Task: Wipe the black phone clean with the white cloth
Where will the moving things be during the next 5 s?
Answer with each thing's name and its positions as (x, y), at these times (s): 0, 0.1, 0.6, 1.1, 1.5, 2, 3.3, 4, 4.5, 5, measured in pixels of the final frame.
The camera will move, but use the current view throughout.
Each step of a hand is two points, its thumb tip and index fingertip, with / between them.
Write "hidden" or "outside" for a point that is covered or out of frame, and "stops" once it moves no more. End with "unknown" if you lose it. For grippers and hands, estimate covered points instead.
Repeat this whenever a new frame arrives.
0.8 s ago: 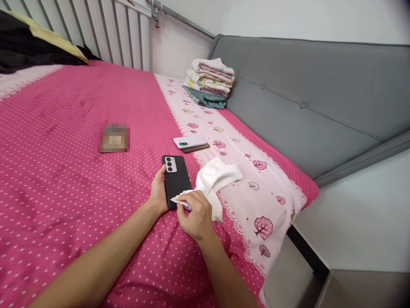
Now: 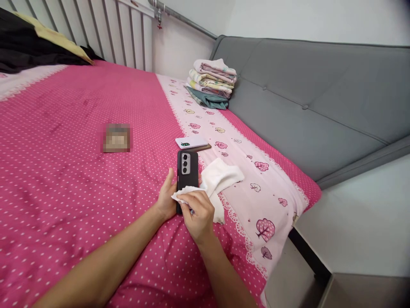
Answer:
black phone: (188, 178) (190, 179) (193, 183) (182, 178) (169, 172) (170, 172) (185, 180) (183, 179) (176, 175) (176, 173)
small white wiping cloth: (185, 193) (187, 192) (199, 189) (187, 184) (175, 189) (184, 184) (196, 188) (199, 186) (195, 184) (200, 184)
left hand: (173, 170)/(199, 175) (176, 172)/(202, 178) (187, 177)/(203, 176) (172, 169)/(188, 174) (152, 162)/(178, 164) (154, 163)/(181, 161) (176, 168)/(195, 171) (173, 167)/(190, 171) (160, 166)/(182, 164) (163, 166)/(184, 164)
right hand: (184, 199)/(176, 196) (187, 198)/(179, 195) (198, 194)/(191, 188) (183, 200)/(178, 183) (170, 209)/(162, 194) (175, 203)/(176, 183) (197, 194)/(206, 175) (200, 193)/(207, 174) (194, 195)/(204, 174) (183, 197)/(208, 176)

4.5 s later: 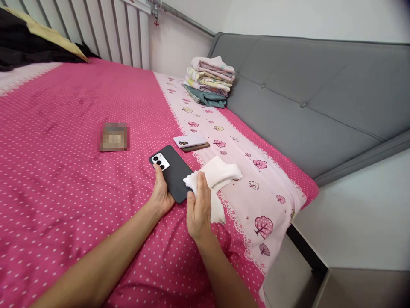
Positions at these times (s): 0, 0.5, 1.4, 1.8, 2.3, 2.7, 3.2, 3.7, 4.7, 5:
black phone: (174, 174) (174, 172) (176, 169) (182, 168) (184, 170) (190, 178) stops
small white wiping cloth: (193, 182) (198, 183) (205, 183) (209, 185) (213, 186) (220, 180) (213, 179) (207, 179) (195, 181) (200, 182)
left hand: (157, 165)/(180, 163) (161, 165)/(182, 163) (141, 157)/(173, 152) (151, 158)/(174, 155) (157, 161)/(172, 158) (169, 166)/(185, 170) (169, 166)/(186, 169) (169, 165)/(185, 169) (167, 166)/(182, 169) (171, 167)/(186, 170)
right hand: (192, 193)/(202, 173) (181, 196)/(206, 174) (194, 191)/(210, 174) (202, 188)/(213, 176) (208, 188)/(218, 176) (217, 190)/(226, 178) (214, 192)/(215, 176) (208, 193)/(205, 176) (195, 195)/(190, 176) (204, 192)/(200, 175)

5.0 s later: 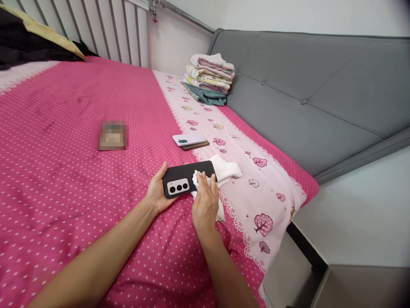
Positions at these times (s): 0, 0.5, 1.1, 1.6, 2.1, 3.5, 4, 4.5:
small white wiping cloth: (199, 181) (198, 181) (192, 185) (199, 184) (200, 186) (207, 190) (213, 190) (206, 189)
left hand: (169, 165)/(185, 169) (170, 165)/(184, 170) (168, 166)/(178, 171) (169, 166)/(179, 171) (169, 165)/(178, 171) (169, 168)/(175, 165) (174, 169)/(187, 165) (183, 176)/(194, 169)
right hand: (203, 190)/(199, 173) (200, 189)/(198, 177) (196, 192)/(190, 180) (204, 190)/(200, 179) (200, 189)/(201, 179) (220, 188)/(218, 181) (224, 186)/(220, 177) (207, 186)/(204, 180)

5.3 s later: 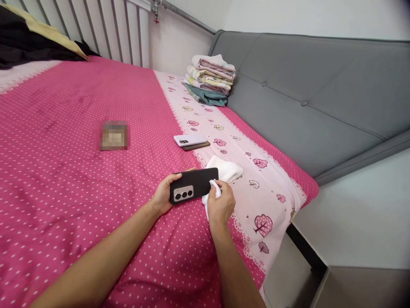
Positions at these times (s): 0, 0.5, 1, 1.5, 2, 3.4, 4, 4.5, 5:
small white wiping cloth: (214, 191) (206, 193) (206, 191) (213, 193) (208, 192) stops
left hand: (182, 175)/(194, 170) (178, 173)/(188, 172) (178, 172)/(186, 173) stops
right hand: (216, 187)/(215, 182) (204, 191)/(201, 187) (207, 190)/(203, 185) (216, 190)/(214, 188) (209, 189)/(208, 187) (209, 190)/(207, 187) (207, 190)/(205, 187) stops

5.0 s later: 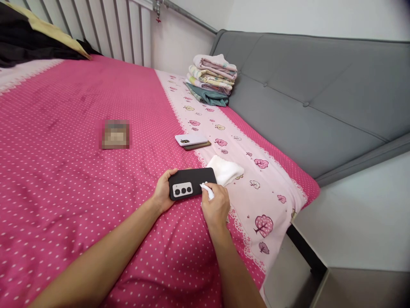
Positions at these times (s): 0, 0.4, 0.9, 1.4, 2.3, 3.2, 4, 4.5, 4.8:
right hand: (207, 189)/(204, 185) (203, 190)/(200, 186) (202, 191)/(198, 186) (211, 189)/(208, 184) (208, 188)/(205, 184) (201, 190)/(198, 187) (204, 191)/(200, 186) (200, 194)/(197, 190) (207, 190)/(204, 186)

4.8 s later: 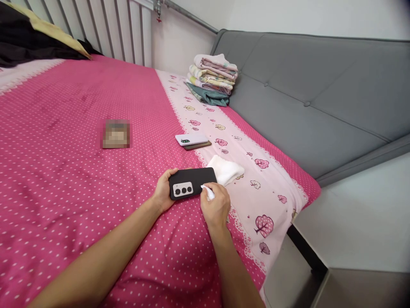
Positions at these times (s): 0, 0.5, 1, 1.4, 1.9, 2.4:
small white wiping cloth: (208, 192) (203, 194) (203, 194) (205, 193) (202, 194) (199, 192)
right hand: (207, 190)/(204, 186) (202, 193)/(199, 189) (202, 193)/(198, 190) (205, 192)/(201, 188) (201, 191)/(198, 188) (198, 190)/(195, 187)

